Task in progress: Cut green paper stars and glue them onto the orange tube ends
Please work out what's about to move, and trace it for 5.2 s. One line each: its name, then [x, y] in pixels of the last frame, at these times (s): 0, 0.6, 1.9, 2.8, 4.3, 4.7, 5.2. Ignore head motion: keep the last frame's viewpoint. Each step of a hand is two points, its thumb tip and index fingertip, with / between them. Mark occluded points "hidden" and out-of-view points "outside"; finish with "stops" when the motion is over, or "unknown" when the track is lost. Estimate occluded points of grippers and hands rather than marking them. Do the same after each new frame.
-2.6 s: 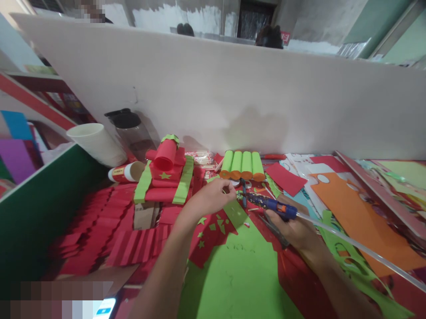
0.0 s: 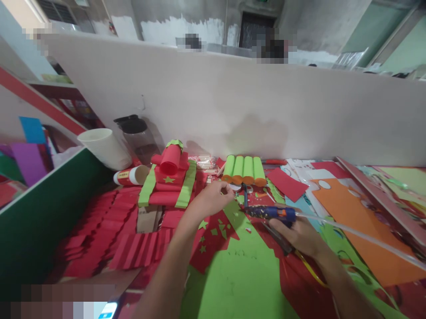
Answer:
blue hot glue gun: [274, 214] [301, 223] [292, 201] hidden hidden hidden hidden
row of green tubes with orange ends: [244, 170] [244, 170] [244, 170] [242, 170] [250, 186] stops
small green paper star: [238, 198] [235, 198] [228, 198] [225, 194] [225, 189] stops
left hand: [234, 195]/[230, 200] [233, 197]/[230, 202] [225, 197]/[222, 200] [222, 194]/[218, 197] [219, 193]/[216, 197] [220, 194]/[217, 198] [225, 194]/[221, 199]
right hand: [270, 219]/[270, 214] [310, 231]/[285, 238] [295, 213]/[298, 214] [267, 184]/[253, 172] [268, 192]/[248, 188] stops

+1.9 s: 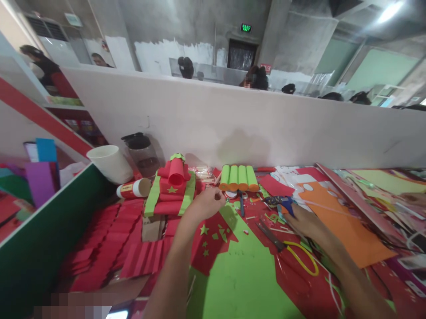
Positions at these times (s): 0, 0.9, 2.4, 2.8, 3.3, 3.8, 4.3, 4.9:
row of green tubes with orange ends: [238, 178] [237, 177] [246, 189] [245, 191] [245, 192] [245, 191] [247, 189] [255, 185]
small green paper star: [227, 203] [224, 200] [224, 195] [224, 196] [226, 196] [226, 197] [229, 194] [234, 191]
left hand: [224, 202]/[222, 205] [221, 200]/[218, 203] [219, 199]/[217, 202] [220, 199]/[218, 204] [224, 199]/[221, 204] [225, 199]/[222, 203] [227, 193]/[225, 198] [241, 191]/[241, 186]
right hand: [285, 214]/[288, 215] [260, 189]/[247, 180] [260, 195]/[244, 193] [260, 196]/[242, 193] [260, 197]/[242, 194] [261, 197]/[241, 194] [262, 195]/[242, 191] [265, 193]/[256, 182]

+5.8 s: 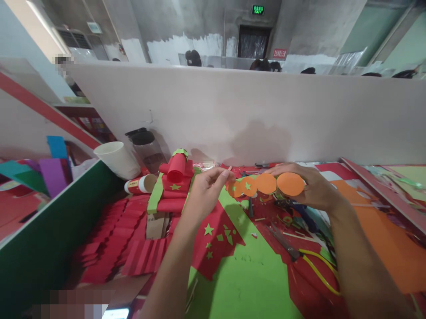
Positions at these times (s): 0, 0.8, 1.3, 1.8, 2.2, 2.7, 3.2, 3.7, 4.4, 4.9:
row of green tubes with orange ends: [264, 183] [257, 171] [254, 170] [252, 171] [253, 171] [258, 169] [262, 168] [278, 160] [262, 169] [263, 168]
small green paper star: [248, 186] [242, 170] [239, 170] [237, 171] [238, 172] [244, 168] [248, 166] [262, 156] [248, 168] [249, 167]
left hand: [229, 171]/[235, 176] [243, 172]/[246, 192] [242, 173]/[244, 189] [239, 170]/[241, 189] [240, 173]/[243, 190] [241, 185]/[243, 195] [238, 183]/[235, 192] [222, 196]/[226, 191] [243, 188]/[246, 171] [242, 188]/[247, 170]
right hand: [279, 191]/[271, 176] [274, 184]/[268, 171] [272, 184]/[265, 172] [270, 184]/[263, 173] [271, 184]/[264, 172] [275, 179]/[269, 168] [279, 179]/[275, 165] [282, 172]/[293, 157] [278, 180]/[273, 165] [279, 178]/[274, 164]

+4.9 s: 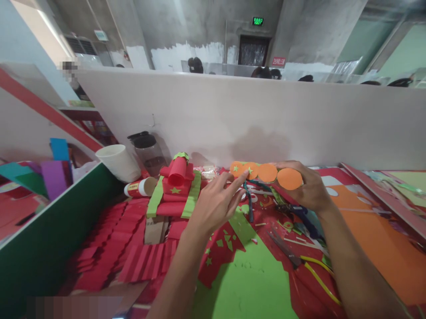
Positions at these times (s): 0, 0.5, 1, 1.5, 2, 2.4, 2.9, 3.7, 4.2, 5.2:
row of green tubes with orange ends: [264, 172] [263, 173] [262, 173] [266, 172] [262, 175] [261, 165] [248, 184] [248, 186] [249, 182] [249, 182]
small green paper star: [250, 171] [249, 172] [248, 173] [251, 171] [249, 178] [250, 165] [238, 195] stops
small green paper star: [208, 251] [208, 251] [208, 251] [208, 251] [208, 251] [208, 251] [208, 251] [211, 247] [224, 234] [254, 202]
left hand: [243, 193]/[248, 174] [242, 192]/[247, 176] [241, 193]/[241, 189] [231, 187]/[232, 189] [231, 188]/[226, 193] [214, 207]/[226, 205] [216, 227]/[219, 228] [206, 254]/[208, 255] [218, 231]/[221, 237] [250, 202]/[256, 208]
right hand: [280, 182]/[275, 169] [278, 183]/[274, 169] [278, 184]/[274, 171] [281, 183]/[277, 167] [277, 180]/[273, 169] [276, 174]/[274, 164] [271, 187]/[255, 181] [277, 193]/[261, 180] [274, 192]/[260, 181] [257, 207]/[245, 189]

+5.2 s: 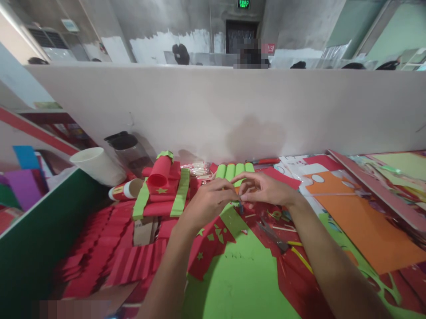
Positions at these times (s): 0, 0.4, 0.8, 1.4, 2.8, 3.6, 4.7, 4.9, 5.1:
blue hot glue gun: [288, 203] [288, 203] [288, 203] [288, 203] [288, 203] [286, 202] [283, 202] [287, 199] [291, 193]
small green paper star: [238, 196] [237, 196] [237, 194] [236, 195] [224, 203] stops
left hand: [234, 196]/[241, 202] [233, 195]/[240, 199] [237, 193]/[237, 197] [234, 194]/[235, 199] [219, 203]/[218, 207] [219, 206]/[219, 207] stops
right hand: [241, 201]/[230, 184] [239, 196]/[229, 182] [240, 196]/[229, 179] [240, 195]/[227, 180] [270, 185]/[270, 186] [294, 208]/[306, 219] [285, 209]/[298, 217] [292, 206]/[301, 214] [296, 201]/[303, 209]

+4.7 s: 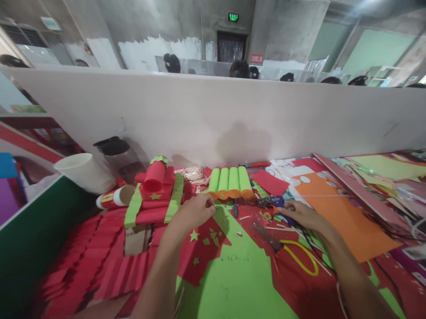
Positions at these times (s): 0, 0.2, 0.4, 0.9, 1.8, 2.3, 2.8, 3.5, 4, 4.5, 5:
blue hot glue gun: [274, 203] [278, 200] [281, 194] [277, 202] [261, 215] stops
small green paper star: [218, 208] [219, 208] [218, 208] [225, 206] [228, 207] stops
left hand: [213, 208]/[213, 211] [214, 209]/[213, 211] [214, 210]/[214, 211] [222, 208]/[221, 212] [225, 208]/[223, 213] stops
right hand: [277, 209]/[288, 216] [282, 206]/[291, 213] [286, 201]/[293, 209] [276, 213]/[275, 206] [256, 218]/[264, 224] [255, 220]/[265, 225] [254, 221]/[264, 225] [254, 219]/[262, 222] [253, 221]/[263, 226] [254, 220]/[262, 224] [254, 219]/[261, 221]

